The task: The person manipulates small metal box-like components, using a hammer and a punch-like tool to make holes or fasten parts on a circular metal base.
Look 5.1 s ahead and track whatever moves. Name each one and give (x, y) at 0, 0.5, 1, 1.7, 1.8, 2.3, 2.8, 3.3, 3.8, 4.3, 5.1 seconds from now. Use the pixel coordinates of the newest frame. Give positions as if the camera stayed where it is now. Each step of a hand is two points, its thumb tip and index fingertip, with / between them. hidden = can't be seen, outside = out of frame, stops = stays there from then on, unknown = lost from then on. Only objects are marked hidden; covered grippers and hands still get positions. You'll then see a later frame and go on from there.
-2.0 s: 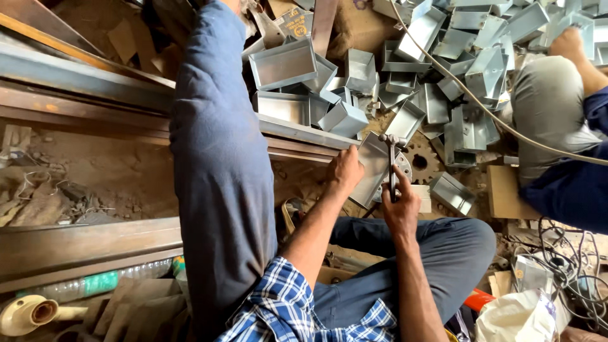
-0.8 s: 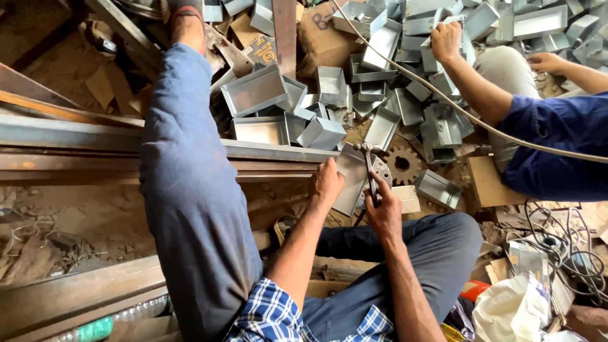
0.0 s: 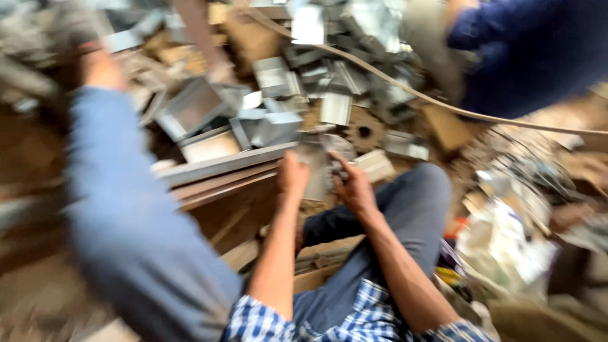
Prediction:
ball-peen hammer: (336, 160) (335, 148) (331, 160) (325, 152) stops
left hand: (302, 164)/(294, 159) (301, 161)/(292, 157) (298, 163)/(292, 159) (305, 161)/(294, 151) (304, 161)/(294, 151) (304, 160)/(295, 151) (304, 161)/(296, 154) (305, 160)/(298, 154) (305, 160)/(296, 152) (306, 160)/(296, 151) (307, 158)/(275, 132)

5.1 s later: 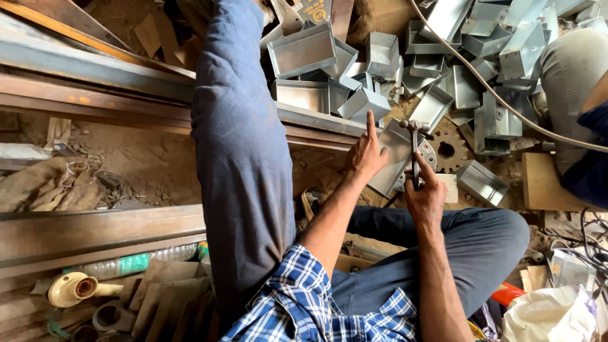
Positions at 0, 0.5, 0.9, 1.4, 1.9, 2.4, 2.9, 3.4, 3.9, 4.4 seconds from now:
left hand: (383, 150)/(363, 112) (396, 148)/(376, 110) (381, 149)/(375, 137) stops

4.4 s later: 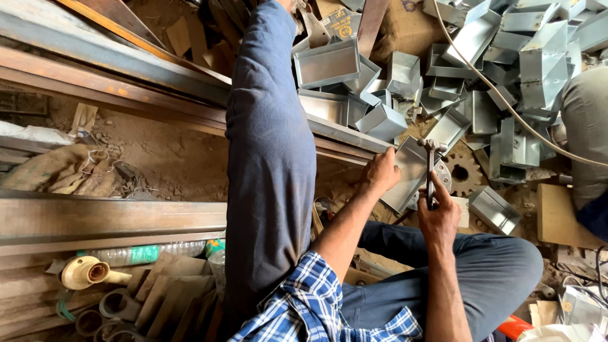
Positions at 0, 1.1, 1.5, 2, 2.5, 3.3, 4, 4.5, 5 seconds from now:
ball-peen hammer: (430, 168) (431, 168) (430, 168) (430, 168) (431, 168) (459, 185) (492, 160) (467, 199) (468, 202)
open rectangular sheet-metal box: (406, 175) (406, 175) (405, 175) (405, 175) (406, 175) (404, 169) (405, 162) (397, 160) (399, 170)
left hand: (395, 166)/(391, 151) (396, 167)/(391, 151) (397, 166)/(392, 152) (396, 165)/(391, 151) (395, 166)/(389, 145) (388, 150)/(385, 149) (389, 138)/(388, 139) (381, 153)/(373, 141) (399, 137)/(403, 97)
right hand: (422, 193)/(435, 170) (422, 192)/(435, 169) (421, 192)/(434, 169) (421, 192)/(434, 169) (422, 192)/(434, 170) (447, 198)/(446, 187) (482, 191)/(483, 187) (456, 212)/(445, 208) (458, 212)/(448, 208)

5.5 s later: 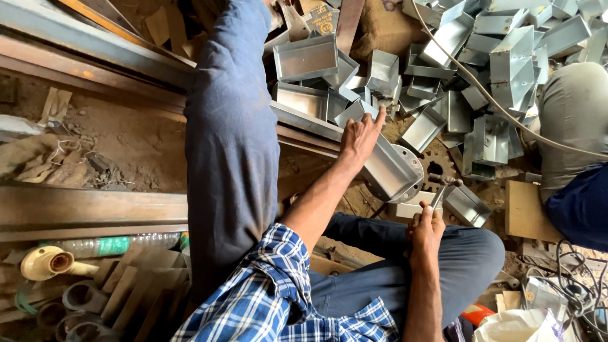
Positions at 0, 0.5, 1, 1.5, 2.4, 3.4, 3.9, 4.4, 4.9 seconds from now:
ball-peen hammer: (439, 197) (437, 198) (446, 188) (457, 177) (468, 174) (476, 173) (472, 173) (470, 171) (466, 173)
open rectangular sheet-metal box: (388, 167) (393, 166) (493, 162) stops
left hand: (365, 132)/(380, 105) (361, 145)/(359, 113) (477, 159)/(444, 167) (475, 181)/(454, 176) (490, 179)/(480, 178) (502, 177)/(481, 179) (499, 179)/(484, 178) (497, 175)/(486, 176) (493, 170)/(468, 176)
right hand: (429, 206)/(420, 202) (429, 205)/(421, 201) (426, 202)/(417, 201) (419, 198)/(415, 193) (457, 189)/(444, 181) (463, 188)/(445, 191) (453, 185)/(438, 177) (448, 184)/(433, 179) (437, 183)/(424, 186)

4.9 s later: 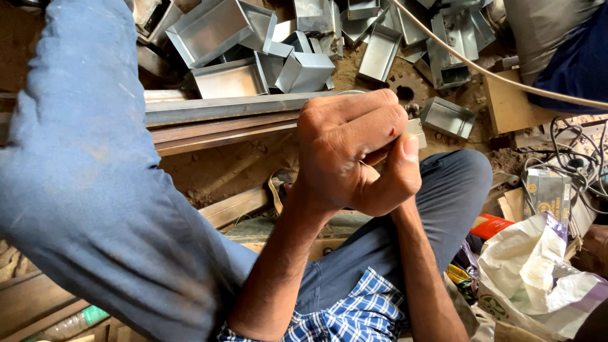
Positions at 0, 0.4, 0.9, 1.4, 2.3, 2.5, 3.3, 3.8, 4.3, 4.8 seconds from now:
ball-peen hammer: (412, 116) (409, 116) (408, 117) hidden hidden hidden (427, 128) (396, 225) (371, 213) (365, 201)
left hand: (407, 133)/(384, 147) (399, 127)/(374, 144) (397, 124)/(366, 146) (395, 122)/(358, 145) (407, 109)/(390, 121) (410, 111)/(392, 121) (379, 118)/(360, 130) (372, 115)/(353, 123) (390, 134)/(398, 140) (384, 136)/(369, 144)
right hand: (385, 138)/(373, 145) (382, 137)/(372, 147) (388, 138)/(375, 140) (382, 154)/(379, 153) (389, 154)/(382, 162) (388, 157)/(382, 161) (406, 155)/(404, 155) (424, 140)/(426, 133) (395, 136)/(418, 129) (391, 138)/(419, 111)

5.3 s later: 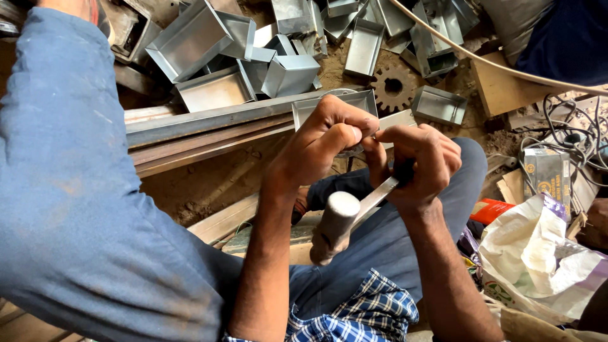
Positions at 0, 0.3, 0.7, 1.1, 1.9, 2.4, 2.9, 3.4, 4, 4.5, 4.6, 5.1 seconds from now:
ball-peen hammer: (356, 213) (372, 177) (369, 143) (368, 133) (366, 134) (365, 132) (367, 126) (372, 119) stops
left hand: (352, 137)/(354, 151) (347, 103)/(341, 115) (334, 122)/(332, 123) (103, 260)/(88, 213) outside outside outside outside outside outside outside outside
right hand: (366, 134)/(388, 133) (373, 134)/(393, 132) (368, 143)/(375, 140) (366, 141)/(372, 136) (365, 144)/(369, 134) (363, 142)/(367, 134) (365, 138)/(365, 129) (370, 136)/(361, 127) (368, 138)/(360, 128) (363, 140)/(361, 128) (356, 143)/(361, 130) (361, 140)/(362, 131)

